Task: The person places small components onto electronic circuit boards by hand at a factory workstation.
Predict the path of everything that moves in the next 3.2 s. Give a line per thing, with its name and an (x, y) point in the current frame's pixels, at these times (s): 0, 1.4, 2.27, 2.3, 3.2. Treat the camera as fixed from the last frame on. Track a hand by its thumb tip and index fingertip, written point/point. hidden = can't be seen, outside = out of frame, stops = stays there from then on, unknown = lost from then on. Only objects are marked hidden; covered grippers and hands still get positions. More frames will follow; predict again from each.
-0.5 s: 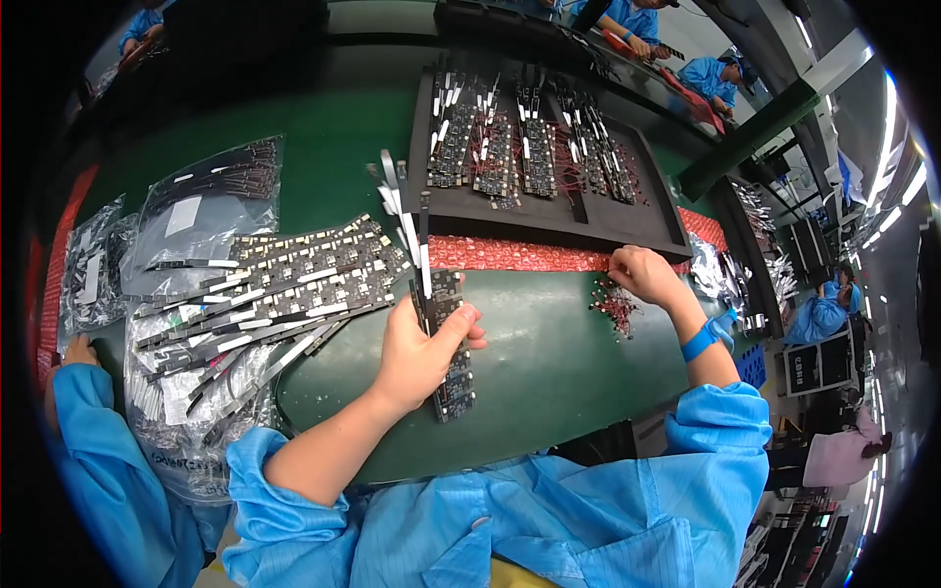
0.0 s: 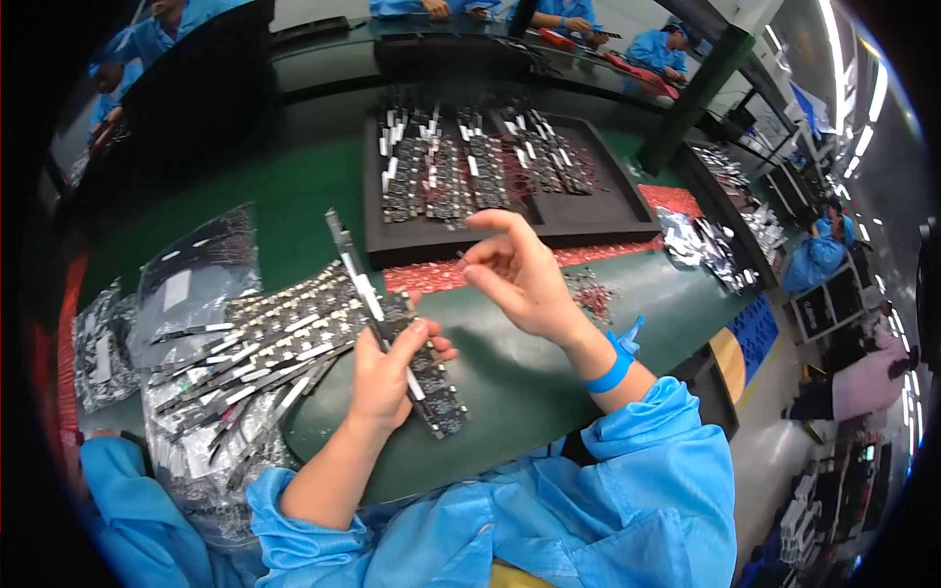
black circuit board panel with ribbon cables: (422, 366) (435, 379) (438, 388) stops
small wired component: (462, 259) (453, 315) (443, 331) stops
left hand: (422, 323)/(419, 299) (416, 326)/(429, 319) (420, 332)/(424, 340) (420, 332)/(424, 340) (431, 337)/(431, 346)
right hand: (482, 272)/(481, 226) (468, 318)/(468, 308) (459, 335)/(460, 324) (459, 335)/(460, 324) (452, 334)/(452, 332)

